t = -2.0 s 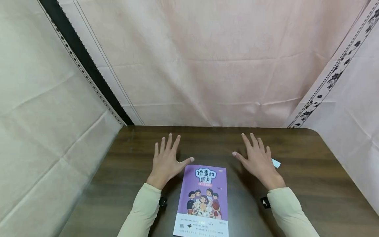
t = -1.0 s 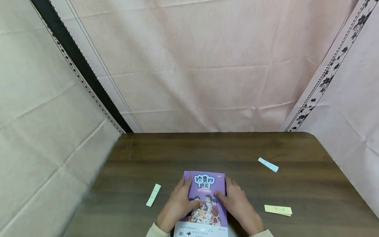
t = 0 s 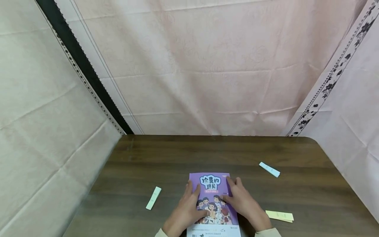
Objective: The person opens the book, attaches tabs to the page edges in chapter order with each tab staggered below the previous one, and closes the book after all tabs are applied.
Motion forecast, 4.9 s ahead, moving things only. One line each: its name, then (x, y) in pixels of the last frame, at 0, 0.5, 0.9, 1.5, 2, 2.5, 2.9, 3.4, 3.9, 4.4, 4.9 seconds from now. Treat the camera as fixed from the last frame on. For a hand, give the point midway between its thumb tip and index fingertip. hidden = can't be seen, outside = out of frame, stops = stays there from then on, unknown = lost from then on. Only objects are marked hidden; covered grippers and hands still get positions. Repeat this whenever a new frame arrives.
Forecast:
blue sticky tabs: (269, 169) (269, 169) (269, 167) (243, 159) stops
green sticky tabs: (153, 198) (153, 198) (153, 198) (153, 198) (153, 198) (153, 198) (154, 198) (157, 196) (178, 174) (195, 166) (215, 168)
left hand: (203, 198) (201, 210) (200, 214) (200, 215) (197, 213) (170, 198) (154, 201) (155, 199) (174, 175) (192, 167) (211, 170)
right hand: (224, 185) (257, 166) (263, 168) (238, 160) (236, 159) (221, 178) (220, 188) stops

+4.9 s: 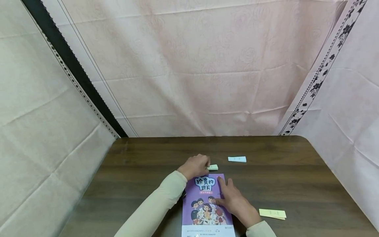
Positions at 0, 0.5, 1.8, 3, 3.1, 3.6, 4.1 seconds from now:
green sticky tabs: (209, 168) (212, 168) (212, 169) (237, 170) (237, 170) (239, 170) (240, 169)
left hand: (206, 170) (209, 173) (201, 208) stops
right hand: (215, 189) (215, 188) (207, 168) (231, 171) (231, 171) (230, 177) (232, 177)

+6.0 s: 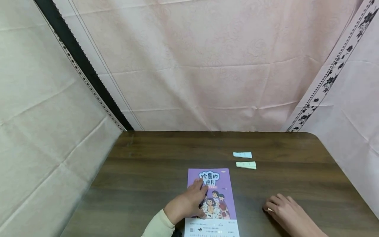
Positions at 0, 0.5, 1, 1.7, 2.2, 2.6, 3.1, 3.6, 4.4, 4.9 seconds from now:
purple illustrated book: (210, 203) (210, 203) (210, 203) (210, 203) (210, 203) (210, 199) (211, 188) (211, 184) stops
yellow sticky tabs: (276, 211) (262, 198) (249, 185) stops
left hand: (206, 202) (206, 201) (206, 201) (206, 202) (206, 214) (207, 214) (208, 206) (208, 201) (212, 176) (202, 173)
right hand: (261, 210) (253, 198) (239, 185) (241, 184) (230, 197) (224, 195) (224, 181) (221, 164) (220, 158) (199, 188)

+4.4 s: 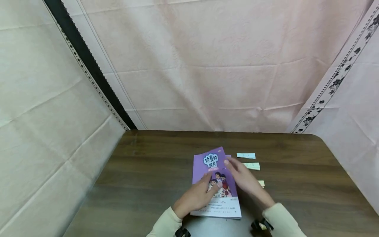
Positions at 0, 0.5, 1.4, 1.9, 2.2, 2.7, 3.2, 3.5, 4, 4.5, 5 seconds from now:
purple illustrated book: (214, 184) (214, 184) (194, 184) stops
left hand: (216, 177) (206, 173) (163, 183) (177, 179) (199, 187) (200, 188) (201, 188) (201, 188) (201, 188) (206, 190) (211, 174)
right hand: (224, 159) (203, 189) (213, 197) (212, 198) (213, 198) (216, 190) (219, 166) (218, 166) (218, 164) (222, 159) (216, 177)

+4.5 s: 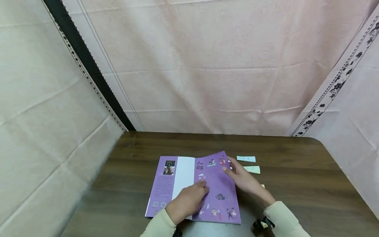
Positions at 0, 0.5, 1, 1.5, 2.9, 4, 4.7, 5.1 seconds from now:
left hand: (206, 194) (211, 177) (201, 180) (165, 183) (197, 190) (200, 191) stops
right hand: (222, 162) (216, 181) (209, 192) (203, 203) (205, 202) (219, 170) (216, 167) (218, 161)

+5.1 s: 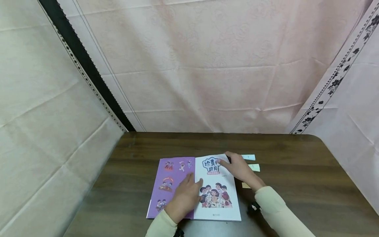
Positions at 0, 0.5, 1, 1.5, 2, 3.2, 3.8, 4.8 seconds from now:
left hand: (201, 190) (210, 181) (199, 180) (166, 177) (160, 182) (194, 188) stops
right hand: (217, 160) (212, 175) (210, 182) (186, 198) (187, 202) (204, 181) (217, 166) (218, 165)

